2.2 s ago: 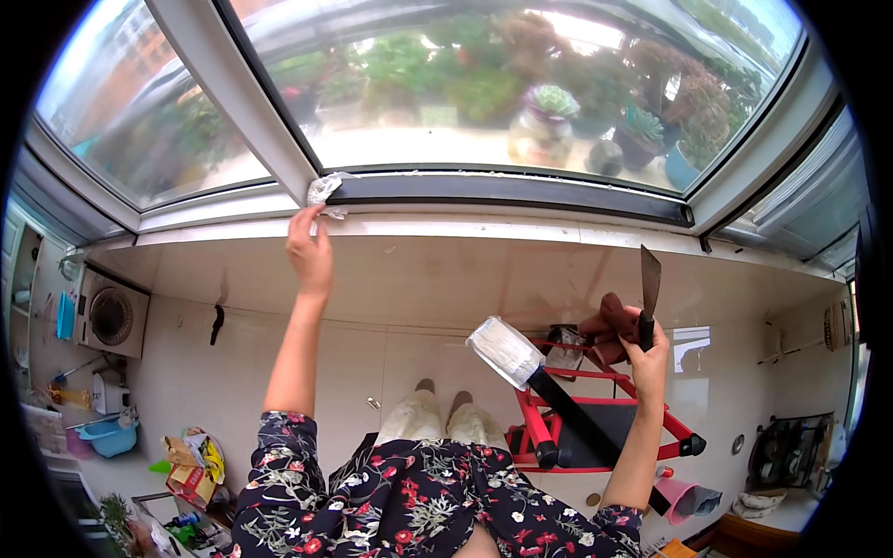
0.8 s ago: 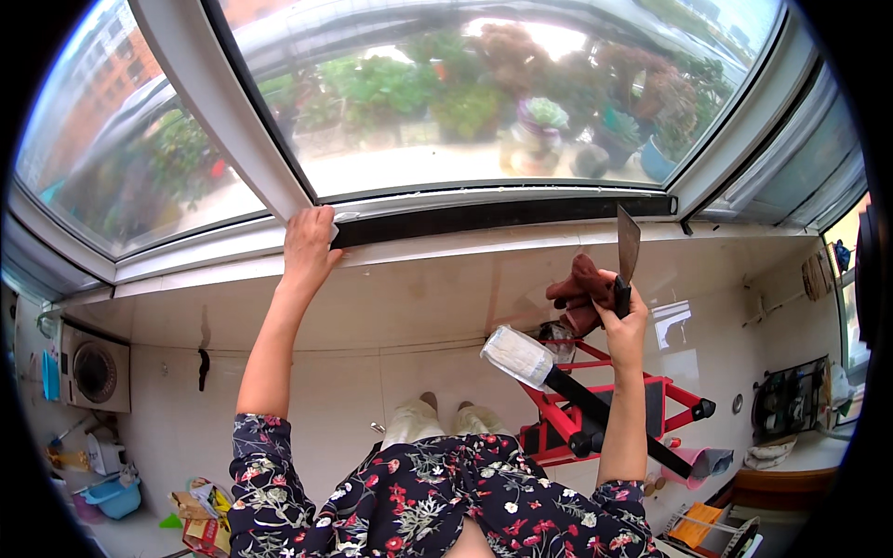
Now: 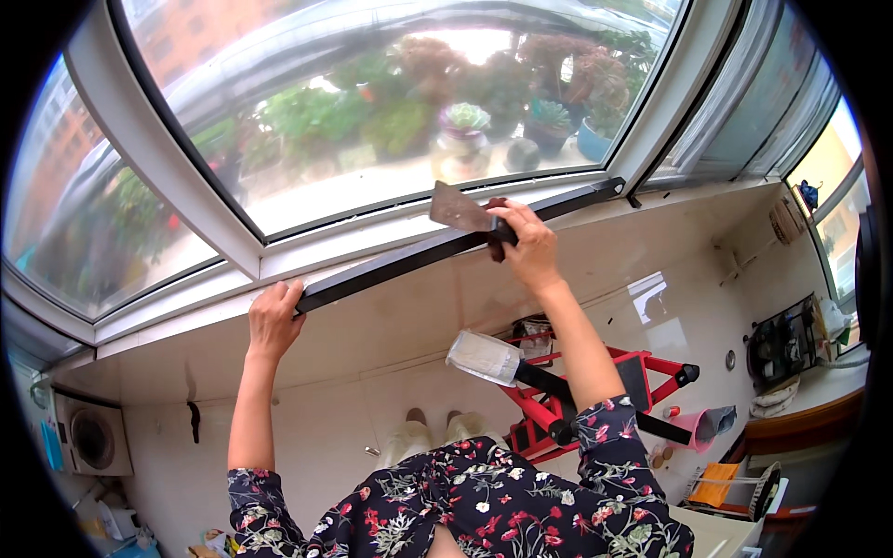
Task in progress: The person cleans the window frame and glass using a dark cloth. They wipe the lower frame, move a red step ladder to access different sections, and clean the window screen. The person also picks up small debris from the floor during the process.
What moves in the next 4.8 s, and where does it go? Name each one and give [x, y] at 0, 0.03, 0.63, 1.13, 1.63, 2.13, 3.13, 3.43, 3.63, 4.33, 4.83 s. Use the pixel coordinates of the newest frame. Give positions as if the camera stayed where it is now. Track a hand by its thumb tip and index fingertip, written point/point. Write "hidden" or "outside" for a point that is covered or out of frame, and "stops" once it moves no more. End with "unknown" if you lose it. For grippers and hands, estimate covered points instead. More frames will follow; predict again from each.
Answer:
long black bar: [453, 244] [453, 242] [457, 252] [419, 305] [336, 374] [267, 437] [200, 415] [188, 420] [187, 421] [192, 438] [206, 434]
crumpled white tissue: hidden hidden hidden [262, 358] [220, 419] [188, 452] hidden hidden hidden hidden hidden
black-handled putty knife: [474, 218] [494, 204] [574, 224] [512, 279] [312, 303] [188, 426] [161, 431] [154, 423] [149, 417] [153, 412] [163, 403]
dark brown cloth: [498, 234] [516, 223] [582, 258] [542, 279] [368, 348] [209, 359] [102, 356] [114, 350] [118, 350] [116, 316] [197, 283]
left hand: [300, 313]/[300, 288] [301, 313]/[301, 289] [306, 310]/[300, 298] [264, 374]/[259, 368] [226, 435]/[219, 428] [192, 465]/[185, 460] [152, 452]/[147, 448] [144, 441]/[141, 436] [139, 432]/[136, 428] [138, 418]/[136, 415] [146, 405]/[144, 402]
right hand: [507, 236]/[497, 210] [523, 229]/[515, 204] [587, 246]/[586, 214] [553, 261]/[527, 236] [333, 335]/[344, 292] [196, 436]/[203, 407] [97, 352]/[97, 345] [120, 355]/[114, 349] [125, 353]/[120, 346] [119, 333]/[111, 326] [198, 294]/[195, 284]

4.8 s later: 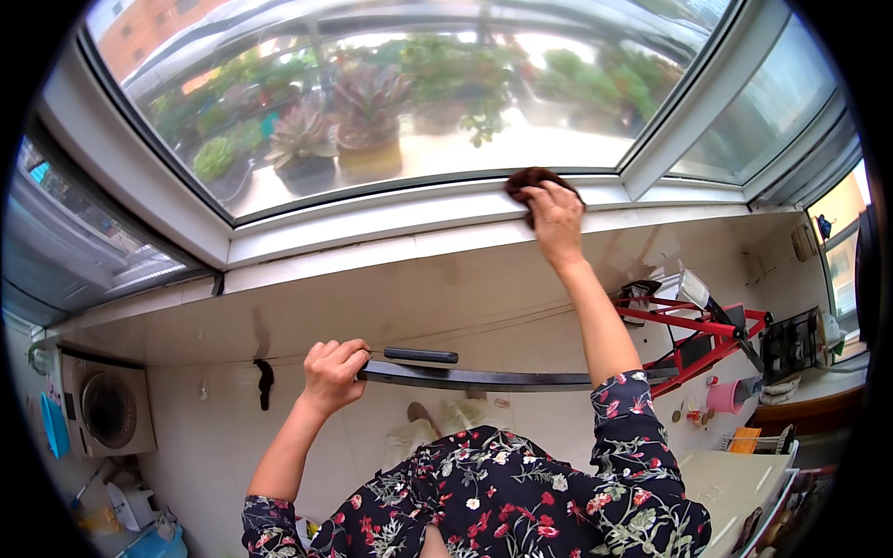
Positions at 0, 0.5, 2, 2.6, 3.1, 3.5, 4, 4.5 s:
long black bar: [509, 381] [531, 382] [524, 348] [447, 292] [468, 285] [478, 310] [448, 280] [420, 228]
black-handled putty knife: [412, 354] [445, 347] [423, 326] [316, 298] [321, 290] [336, 303] [314, 282] [296, 220]
dark brown cloth: [537, 188] [493, 225] [633, 246] [534, 354] [417, 299] [668, 270] [493, 287] [485, 270]
left hand: [356, 365]/[362, 360] [386, 355]/[393, 350] [369, 345]/[373, 340] [277, 336]/[271, 328] [282, 326]/[277, 318] [293, 325]/[290, 321] [275, 319]/[265, 308] [271, 270]/[250, 232]
right hand: [534, 200]/[530, 188] [510, 245]/[497, 229] [642, 228]/[642, 229] [518, 303]/[490, 272] [427, 279]/[428, 260] [629, 265]/[631, 261] [494, 285]/[489, 256] [475, 244]/[467, 211]

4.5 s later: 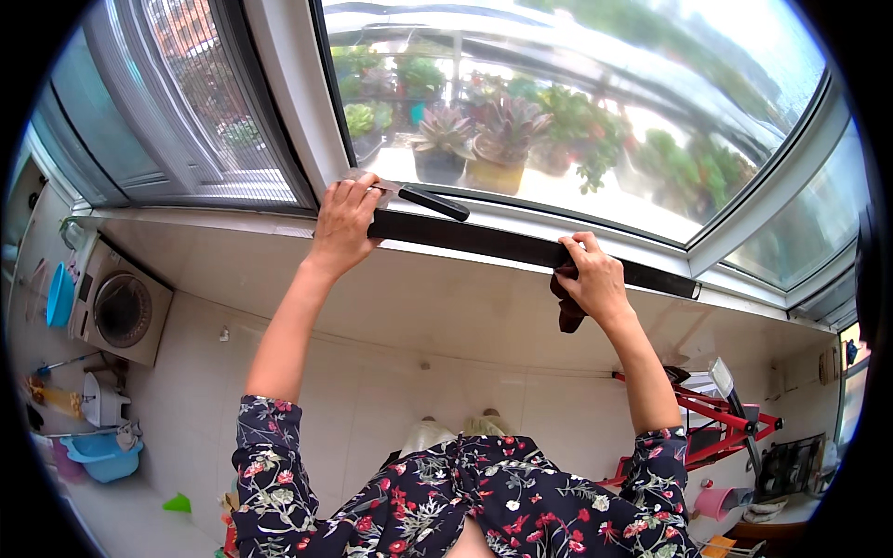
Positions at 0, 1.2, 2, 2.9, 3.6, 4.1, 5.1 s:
long black bar: [516, 247] [522, 232] [546, 223] [546, 223] [546, 223] hidden hidden
black-handled putty knife: [423, 199] [406, 264] [473, 273] [626, 338] [614, 405] [572, 400] [547, 410]
dark brown cloth: [567, 296] [564, 280] [616, 320] [699, 320] [609, 457] [573, 411] [546, 418]
left hand: [382, 234]/[379, 193] [394, 268]/[376, 268] [479, 312]/[481, 311] [624, 346]/[629, 345] [603, 424]/[612, 412] [566, 413]/[568, 405] [538, 418]/[542, 408]
right hand: [565, 271]/[567, 242] [551, 247]/[549, 223] [646, 285]/[638, 289] [702, 326]/[703, 312] [617, 451]/[622, 446] [553, 459]/[554, 456] [507, 450]/[515, 441]

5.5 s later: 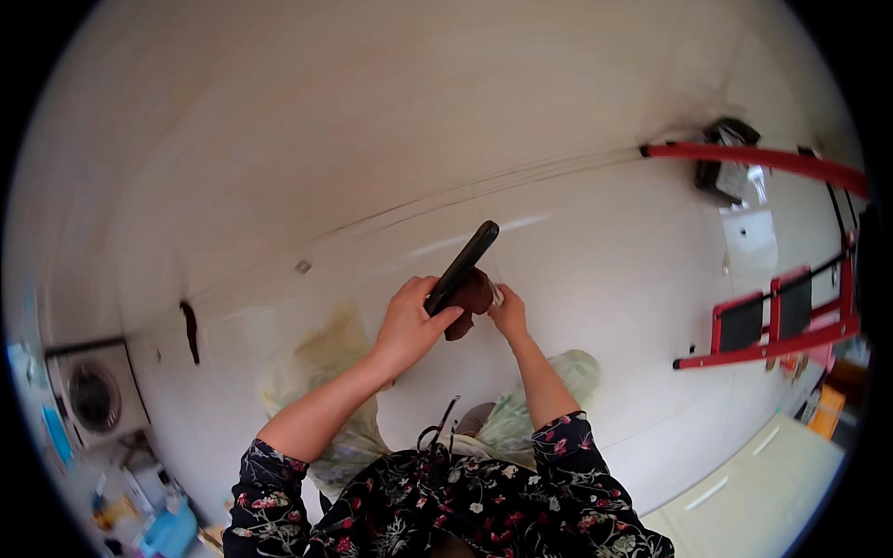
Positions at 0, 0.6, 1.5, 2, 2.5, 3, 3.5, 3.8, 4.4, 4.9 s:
black-handled putty knife: [460, 269] [228, 315] [204, 336] [203, 329] [242, 376] [187, 468] [129, 452] [117, 431] [136, 404] [141, 383]
dark brown cloth: [470, 299] [268, 317] [217, 331] [220, 324] [258, 368] [188, 461] [126, 441] [114, 423] [134, 396] [139, 375]
shiny rectangular scrap: [497, 294] [384, 280] [334, 276] [339, 280] [250, 306] [178, 408] [123, 369] [117, 366] [151, 359] [170, 342]
left hand: [458, 312]/[447, 289] [253, 326]/[256, 321] [215, 331]/[217, 329] [217, 322]/[220, 325] [251, 370]/[256, 369] [179, 460]/[193, 460] [119, 439]/[131, 441] [109, 419]/[118, 423] [131, 393]/[137, 398] [136, 374]/[143, 378]
right hand: [483, 303]/[492, 295] [387, 285]/[390, 275] [338, 277]/[334, 271] [337, 281]/[338, 280] [239, 299]/[241, 300] [165, 403]/[171, 400] [119, 376]/[122, 369] [114, 370]/[117, 369] [151, 365]/[152, 359] [173, 347]/[171, 346]

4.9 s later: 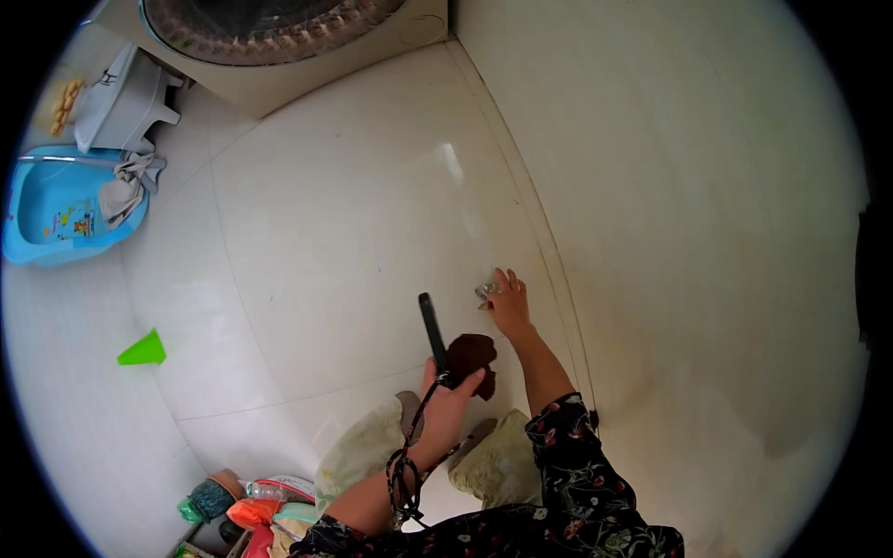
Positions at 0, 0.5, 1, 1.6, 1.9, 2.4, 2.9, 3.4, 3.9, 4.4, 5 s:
black-handled putty knife: [434, 336] [428, 349] [491, 500] outside [581, 545] [552, 439] [565, 418] outside outside outside outside
dark brown cloth: [472, 364] [463, 367] [527, 537] outside outside [544, 529] [559, 521] outside outside outside hidden
dark brown cloth: [593, 418] [593, 418] [593, 418] [593, 418] [593, 418] [593, 418] [562, 437] outside hidden hidden hidden
shiny rectangular scrap: [494, 286] [499, 321] [560, 519] outside outside [517, 541] [530, 531] outside outside outside outside
crumpled silver wrapper: [484, 294] [499, 334] [562, 548] hidden hidden hidden hidden hidden hidden hidden hidden
left hand: [479, 371]/[457, 357] [473, 375]/[453, 363] [538, 545]/[514, 515] outside outside/[559, 547] [533, 446]/[539, 438] [544, 427]/[548, 415] outside outside outside outside
right hand: [489, 306]/[492, 301] [494, 326]/[503, 322] [588, 495]/[577, 477] outside outside [535, 538]/[531, 532] [545, 529]/[542, 524] outside outside outside outside

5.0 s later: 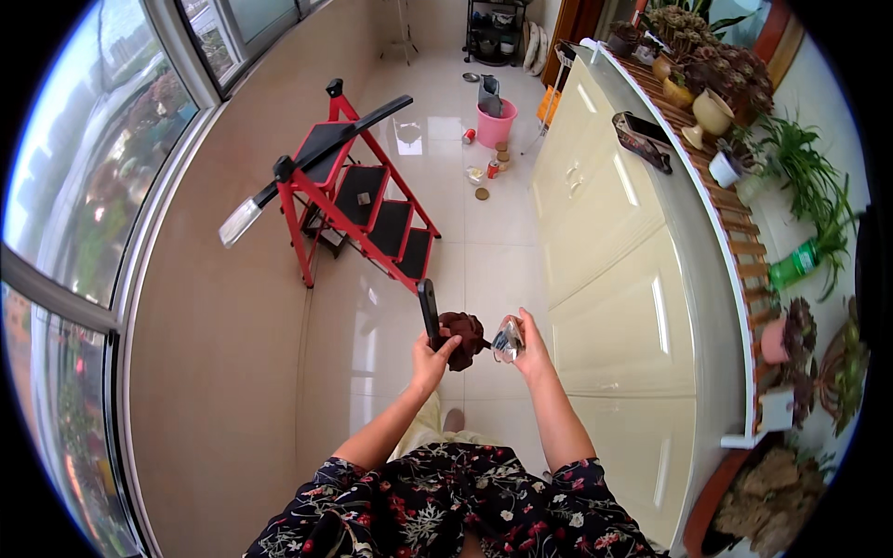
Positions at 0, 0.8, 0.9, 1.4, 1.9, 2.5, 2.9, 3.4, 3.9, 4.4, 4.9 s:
black-handled putty knife: [430, 315] [456, 125] [456, 118] [456, 92] [449, 93] [424, 78] [419, 72] [392, 96] [347, 197] [343, 206] [378, 197]
dark brown cloth: hidden hidden hidden hidden hidden [455, 76] [447, 72] [422, 60] [339, 126] [320, 184] [320, 184]
dark brown cloth: [459, 339] [472, 114] [473, 106] [472, 78] [466, 77] [444, 59] [427, 54] [411, 68] [376, 153] [363, 165] [384, 165]
shiny rectangular scrap: [508, 340] [504, 123] [498, 114] [500, 96] [494, 96] hidden hidden hidden hidden hidden hidden
left hand: [458, 336]/[448, 336] [474, 135]/[467, 136] [474, 126]/[467, 128] [473, 95]/[469, 99] [467, 95]/[463, 97] [442, 76]/[442, 79] [436, 71]/[434, 73] [419, 92]/[417, 96] [378, 183]/[374, 187] [367, 192]/[365, 195] [397, 192]/[395, 194]
right hand: [521, 309]/[506, 317] [512, 118]/[515, 121] [509, 111]/[513, 113] [503, 95]/[507, 97] [495, 96]/[503, 96] [457, 71]/[451, 74] [437, 76]/[438, 81] [420, 54]/[414, 59] [319, 116]/[315, 124] [358, 185]/[349, 183] [376, 212]/[375, 212]

